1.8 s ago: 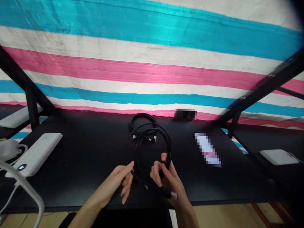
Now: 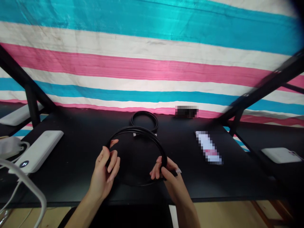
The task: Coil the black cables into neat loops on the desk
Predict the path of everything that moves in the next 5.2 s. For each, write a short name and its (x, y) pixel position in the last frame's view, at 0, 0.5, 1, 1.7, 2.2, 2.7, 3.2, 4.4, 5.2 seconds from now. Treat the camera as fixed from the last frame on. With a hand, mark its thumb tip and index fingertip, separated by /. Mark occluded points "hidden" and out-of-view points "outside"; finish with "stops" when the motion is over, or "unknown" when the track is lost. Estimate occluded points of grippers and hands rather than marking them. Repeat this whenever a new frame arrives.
black cable: (137, 156) (142, 162) (146, 167) (144, 171) (149, 159) (146, 115) (145, 121) stops
left hand: (107, 145)/(117, 142) (112, 147)/(121, 157) (116, 150)/(124, 166) (129, 156)/(134, 153) (135, 152)/(133, 154) (139, 117)/(138, 121) (137, 126)/(130, 118) (126, 132)/(124, 135) (128, 133)/(124, 136)
right hand: (160, 166)/(156, 162) (167, 163)/(164, 170) (184, 168)/(167, 177) (165, 162)/(157, 175) (172, 149)/(170, 159) (157, 113)/(157, 118) (154, 123)/(156, 123) unknown

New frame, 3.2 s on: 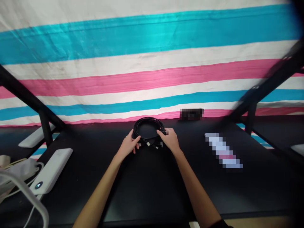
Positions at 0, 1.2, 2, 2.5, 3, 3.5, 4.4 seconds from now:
left hand: (141, 136)/(134, 128) (131, 143)/(130, 146) stops

